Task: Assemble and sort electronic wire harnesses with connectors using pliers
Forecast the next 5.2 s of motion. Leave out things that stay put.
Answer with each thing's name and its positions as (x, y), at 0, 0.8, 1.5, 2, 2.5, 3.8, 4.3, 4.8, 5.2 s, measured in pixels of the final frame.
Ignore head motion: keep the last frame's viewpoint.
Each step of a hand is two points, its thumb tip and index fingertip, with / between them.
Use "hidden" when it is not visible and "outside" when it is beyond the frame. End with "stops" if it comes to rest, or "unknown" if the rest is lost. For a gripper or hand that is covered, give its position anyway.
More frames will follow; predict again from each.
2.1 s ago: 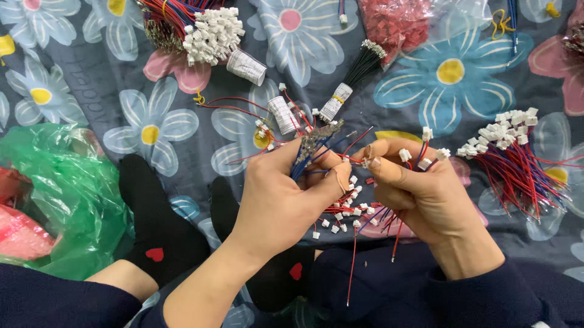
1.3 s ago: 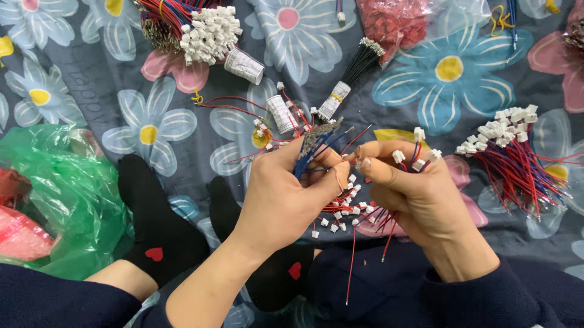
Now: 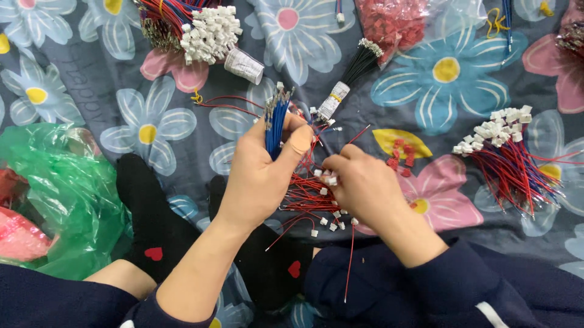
bundle of blue wires with metal terminals: (276, 123) (316, 150) (320, 150) (306, 138) (285, 127) (324, 150) (322, 150) stops
small bunch of red and blue wires with white connectors: (332, 180) (406, 161) (402, 166) (413, 153) (415, 138) (398, 153) (400, 154) (398, 156) (393, 158)
left hand: (304, 129)/(306, 138) (337, 151)/(316, 160) (337, 153)/(323, 157) (328, 140)/(345, 150) (299, 126)/(308, 132) (337, 161)/(321, 174) (333, 162)/(322, 173) (329, 159)/(321, 173) (326, 157)/(328, 163)
right hand: (326, 180)/(326, 169) (363, 156)/(356, 141) (355, 160)/(351, 144) (378, 145)/(382, 136) (390, 120)/(394, 112) (358, 149)/(351, 138) (363, 148)/(354, 141) (360, 151)/(354, 145) (356, 152)/(351, 146)

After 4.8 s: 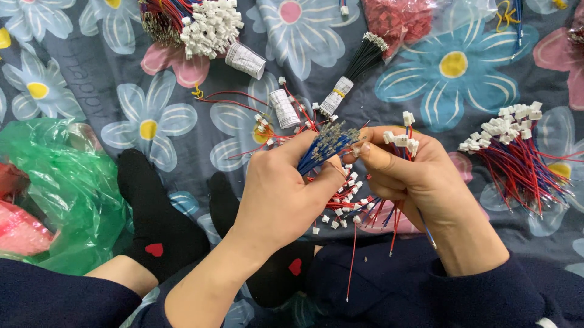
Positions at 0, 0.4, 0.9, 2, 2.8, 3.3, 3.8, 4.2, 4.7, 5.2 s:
bundle of blue wires with metal terminals: (323, 149) (322, 147) (321, 142) (283, 126) (295, 132) (320, 150) (325, 154) (329, 155) (332, 156) (327, 143)
small bunch of red and blue wires with white connectors: (402, 157) (397, 160) (397, 157) (335, 182) (391, 162) (417, 151) (414, 155) (416, 154) (413, 153) (409, 150)
left hand: (331, 160)/(322, 174) (328, 158)/(330, 164) (339, 150)/(349, 159) (323, 139)/(318, 142) (326, 147)/(324, 161) (349, 161)/(344, 177) (340, 166)/(335, 187) (340, 166)/(319, 188) (344, 166)/(316, 187) (350, 149)/(341, 179)
right hand: (364, 151)/(357, 146) (359, 153)/(354, 146) (371, 136)/(360, 140) (349, 192)/(337, 177) (384, 179)/(383, 156) (374, 150)/(372, 144) (373, 156)/(369, 148) (372, 157)/(367, 150) (377, 155)/(372, 149) (374, 142)/(362, 133)

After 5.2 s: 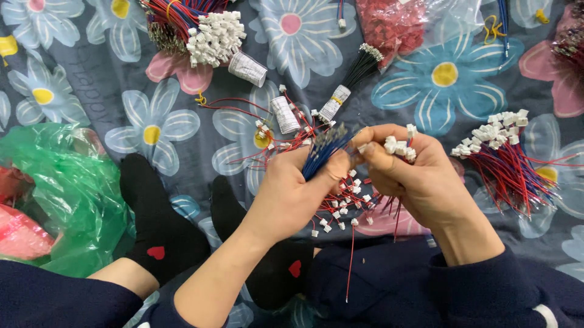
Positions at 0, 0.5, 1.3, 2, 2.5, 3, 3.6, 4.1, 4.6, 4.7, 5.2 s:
bundle of blue wires with metal terminals: (322, 152) (278, 126) (298, 156) (294, 155) (301, 151) (299, 140) (279, 134) (282, 137) (299, 146) (302, 148) (293, 146)
small bunch of red and blue wires with white connectors: (401, 159) (398, 124) (397, 144) (407, 154) (398, 159) (399, 159) (337, 166) (346, 164) (385, 159) stops
left hand: (344, 158)/(335, 187) (296, 127)/(297, 138) (331, 155)/(318, 180) (321, 159)/(311, 184) (325, 154)/(303, 184) (321, 141)/(345, 150) (305, 134)/(308, 151) (311, 147)/(312, 157) (315, 158)/(308, 172) (314, 157)/(302, 172) (322, 165)/(321, 173)
right hand: (367, 151)/(356, 143) (369, 116)/(367, 118) (346, 144)/(347, 130) (356, 150)/(347, 138) (346, 153)/(337, 143) (396, 109)/(383, 125) (329, 176)/(329, 157) (328, 169)/(323, 164) (355, 149)/(338, 147) stops

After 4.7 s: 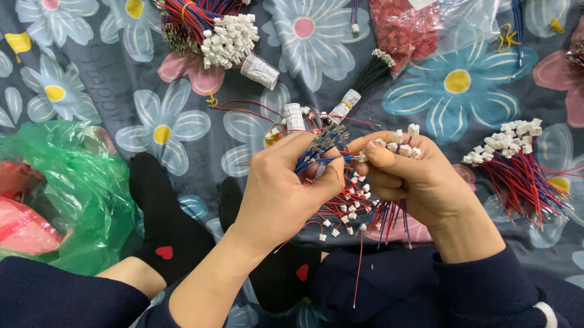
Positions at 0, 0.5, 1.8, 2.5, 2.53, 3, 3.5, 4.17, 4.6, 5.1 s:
bundle of blue wires with metal terminals: (318, 149) (308, 147) (308, 137) (329, 157) (329, 158) (331, 161) (329, 155) (319, 107) (295, 108) (310, 116)
small bunch of red and blue wires with white connectors: (400, 162) (399, 162) (438, 149) (400, 155) (404, 156) (410, 161) (399, 164) (429, 139) (417, 137) (371, 163)
left hand: (329, 158)/(317, 173) (336, 167)/(335, 174) (324, 141)/(335, 130) (350, 169)/(347, 179) (351, 168)/(339, 181) (349, 166)/(318, 191) (344, 161)/(323, 184) (322, 112)/(322, 101) (326, 112)/(319, 126) (340, 125)/(337, 137)
right hand: (371, 153)/(351, 149) (372, 153)/(351, 149) (424, 105)/(410, 128) (362, 164)/(366, 152) (364, 162)/(367, 150) (376, 158)/(370, 150) (361, 162)/(356, 153) (402, 117)/(415, 116) (388, 124)/(396, 122) (337, 170)/(337, 158)

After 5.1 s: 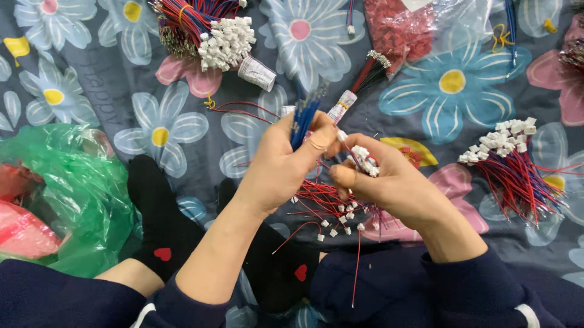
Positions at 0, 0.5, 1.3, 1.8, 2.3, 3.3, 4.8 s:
bundle of blue wires with metal terminals: (304, 118) (326, 136) (294, 117) (318, 141) (316, 145) (289, 123) (318, 147)
small bunch of red and blue wires with white connectors: (365, 164) (376, 169) (406, 150) (405, 158) (405, 158) (429, 139) (411, 154)
left hand: (333, 127)/(331, 139) (352, 143)/(353, 151) (307, 119)/(312, 139) (344, 155)/(343, 161) (340, 151)/(313, 175) (311, 121)/(333, 132) (350, 144)/(350, 156)
right hand: (332, 172)/(331, 159) (348, 167)/(347, 154) (370, 129)/(388, 123) (375, 145)/(363, 134) (377, 142)/(367, 136) (438, 92)/(427, 108) (376, 141)/(402, 116)

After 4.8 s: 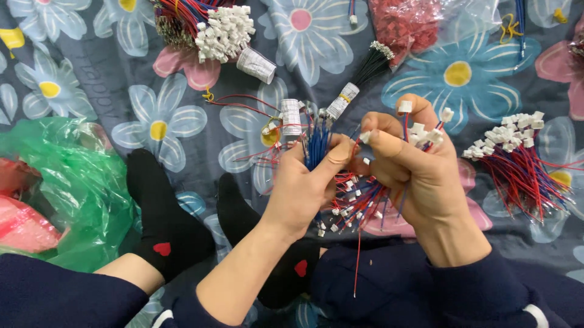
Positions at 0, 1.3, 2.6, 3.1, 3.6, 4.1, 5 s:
bundle of blue wires with metal terminals: (316, 146) (329, 150) (320, 142) (313, 143) (288, 132) (344, 159) (315, 141)
small bunch of red and blue wires with white connectors: (412, 153) (402, 157) (392, 157) (380, 171) (376, 170) (375, 163) (428, 155)
left hand: (349, 143)/(349, 155) (341, 151)/(328, 170) (346, 139)/(343, 163) (348, 144)/(341, 145) (329, 136)/(316, 139) (367, 176)/(364, 153) (329, 135)/(342, 157)
right hand: (376, 140)/(403, 114) (368, 137)/(382, 119) (358, 136)/(364, 139) (362, 148)/(344, 134) (370, 122)/(337, 131) (380, 119)/(359, 121) (439, 94)/(417, 108)

